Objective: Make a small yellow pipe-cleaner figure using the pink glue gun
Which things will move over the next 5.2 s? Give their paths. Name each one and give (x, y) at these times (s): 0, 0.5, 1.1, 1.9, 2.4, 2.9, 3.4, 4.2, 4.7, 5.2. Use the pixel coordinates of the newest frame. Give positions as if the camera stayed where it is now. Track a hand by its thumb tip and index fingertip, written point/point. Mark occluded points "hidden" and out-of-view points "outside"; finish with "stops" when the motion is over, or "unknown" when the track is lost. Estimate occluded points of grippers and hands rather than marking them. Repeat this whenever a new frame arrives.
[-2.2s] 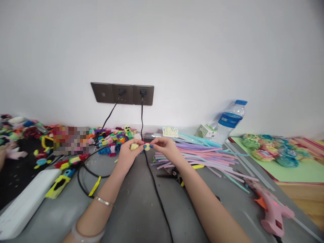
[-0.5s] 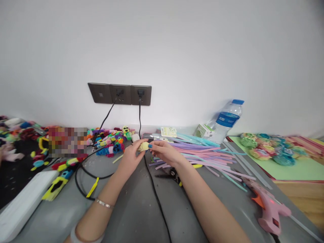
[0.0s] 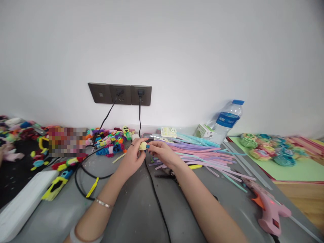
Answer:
yellow pipe-cleaner cylinder body: (142, 146) (141, 146) (141, 144) (144, 149) (142, 151) (144, 153) (145, 152) (144, 152) (144, 147) (143, 147)
yellow coiled pipe-cleaner disc: (144, 145) (143, 145) (144, 144) (146, 149) (144, 149) (146, 151) (147, 150) (146, 149) (150, 143) (148, 145)
left hand: (142, 151)/(149, 139) (142, 143)/(145, 147) (142, 142)/(145, 148) (142, 146)/(145, 149) (143, 144)/(144, 147) (145, 146)/(147, 151) (147, 145)/(148, 150) (142, 144)/(145, 147) (143, 145)/(143, 143) (143, 144)/(143, 143)
right hand: (146, 146)/(148, 150) (143, 150)/(145, 152) (148, 145)/(150, 145) (145, 148)/(148, 150) (146, 150)/(143, 146) (147, 156)/(144, 148) (145, 154)/(143, 149) (145, 154)/(143, 148) (150, 146)/(149, 141) (148, 149)/(147, 143)

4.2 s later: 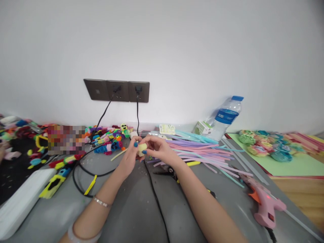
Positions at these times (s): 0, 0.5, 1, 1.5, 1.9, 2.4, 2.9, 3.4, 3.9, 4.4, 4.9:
yellow coiled pipe-cleaner disc: (144, 146) (148, 140) (146, 142) (145, 143) stops
left hand: (139, 142)/(142, 145) (140, 142)/(141, 141) (140, 141)/(141, 141) (140, 141)/(142, 137) (145, 142)/(146, 139) (143, 143)/(143, 142) (142, 142)/(144, 142) (144, 144)/(144, 144) (144, 145)/(145, 142) (140, 139)/(143, 142) (137, 139)/(140, 142)
right hand: (143, 151)/(141, 146) (148, 144)/(147, 138) (146, 147)/(145, 140) (144, 147)/(143, 141) (143, 147)/(142, 142) (140, 149)/(140, 142) (141, 148)/(138, 143) (140, 149)/(138, 143) (141, 149)/(139, 144) (142, 148)/(141, 143) (141, 148)/(142, 142)

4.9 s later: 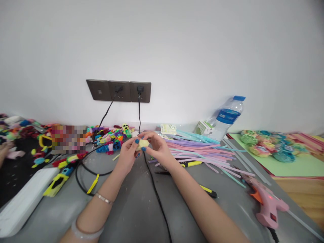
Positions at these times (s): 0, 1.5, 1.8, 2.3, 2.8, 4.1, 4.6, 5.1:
yellow pipe-cleaner cylinder body: (142, 144) (141, 146) (141, 146) (140, 145) (139, 143) (135, 144) (136, 144) (137, 146)
left hand: (139, 138)/(142, 142) (136, 139)/(139, 145) (136, 139)/(139, 146) (136, 138)/(139, 145) (141, 138)/(142, 141) (145, 143)/(142, 140) (144, 143)/(142, 141) (148, 145)/(146, 145)
right hand: (143, 147)/(144, 142) (142, 149)/(143, 143) (142, 149)/(143, 144) (142, 149)/(142, 142) (146, 143)/(144, 138) (146, 139)/(147, 138) (147, 139)/(148, 139) (150, 137)/(151, 138)

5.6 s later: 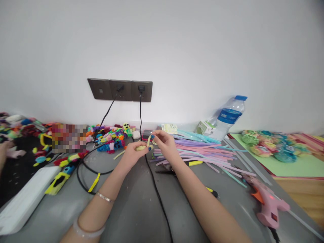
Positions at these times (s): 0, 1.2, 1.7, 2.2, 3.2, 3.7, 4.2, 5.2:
yellow pipe-cleaner cylinder body: (140, 148) (137, 141) (138, 142) (139, 143) (135, 143) (135, 143) (136, 143) (139, 144)
yellow coiled pipe-cleaner disc: (150, 143) (143, 138) (144, 139) (145, 140) (147, 138) (146, 139) (146, 140) (145, 142)
left hand: (149, 149)/(148, 149) (143, 139)/(141, 139) (145, 140)/(142, 141) (145, 141)/(144, 141) (143, 141)/(141, 139) (143, 141)/(142, 139) (144, 141)/(143, 140) (147, 142)/(145, 142)
right hand: (152, 136)/(152, 136) (146, 141)/(145, 139) (146, 141)/(147, 139) (146, 141)/(149, 142) (148, 140)/(149, 141) (147, 141)/(149, 143) (145, 143)/(148, 142) (147, 142)/(145, 141)

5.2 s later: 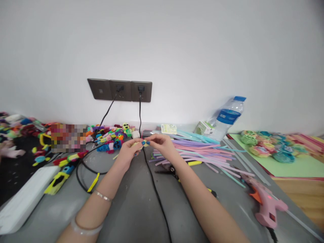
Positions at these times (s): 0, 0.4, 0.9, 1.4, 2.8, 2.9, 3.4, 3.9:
left hand: (146, 142)/(144, 142) (146, 142)/(144, 142) (143, 139)/(143, 141) (140, 140)/(139, 139) (148, 143)/(143, 143) (147, 141)/(142, 142) (145, 142)/(140, 141) (139, 135)/(140, 139)
right hand: (146, 142)/(145, 141) (147, 142)/(145, 143) (148, 141)/(149, 142) (143, 145)/(146, 146) (144, 144)/(148, 144) (145, 142)/(147, 142) (142, 147)/(139, 141) (141, 147)/(141, 143)

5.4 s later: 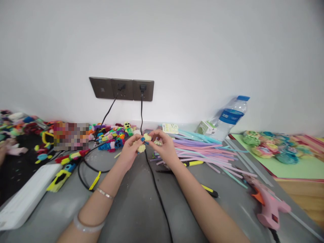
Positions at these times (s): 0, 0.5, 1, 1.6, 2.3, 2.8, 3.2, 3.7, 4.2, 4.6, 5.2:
yellow pipe-cleaner cylinder body: (141, 148) (141, 148) (142, 148) (139, 144) (141, 143) (143, 141) (144, 137) (145, 137) (131, 131) (136, 135) (143, 139)
yellow coiled pipe-cleaner disc: (147, 137) (146, 138) (147, 139) (146, 139) (145, 143) (147, 138) (151, 135) (151, 135) (150, 138) (147, 154) (147, 154)
left hand: (146, 139)/(143, 140) (146, 140)/(144, 142) (146, 140)/(144, 141) (142, 135)/(143, 138) (142, 134)/(140, 138) (143, 141)/(142, 136) (148, 142)/(146, 132) (148, 143)/(145, 133) (133, 131)/(130, 131) (139, 136)/(133, 130) (146, 143)/(143, 135)
right hand: (148, 140)/(149, 137) (147, 140)/(148, 138) (146, 141)/(146, 138) (146, 141)/(146, 139) (143, 145)/(142, 142) (148, 140)/(148, 137) (151, 137)/(151, 134) (151, 137)/(152, 134) (149, 141)/(149, 139) (153, 146)/(146, 143) unknown

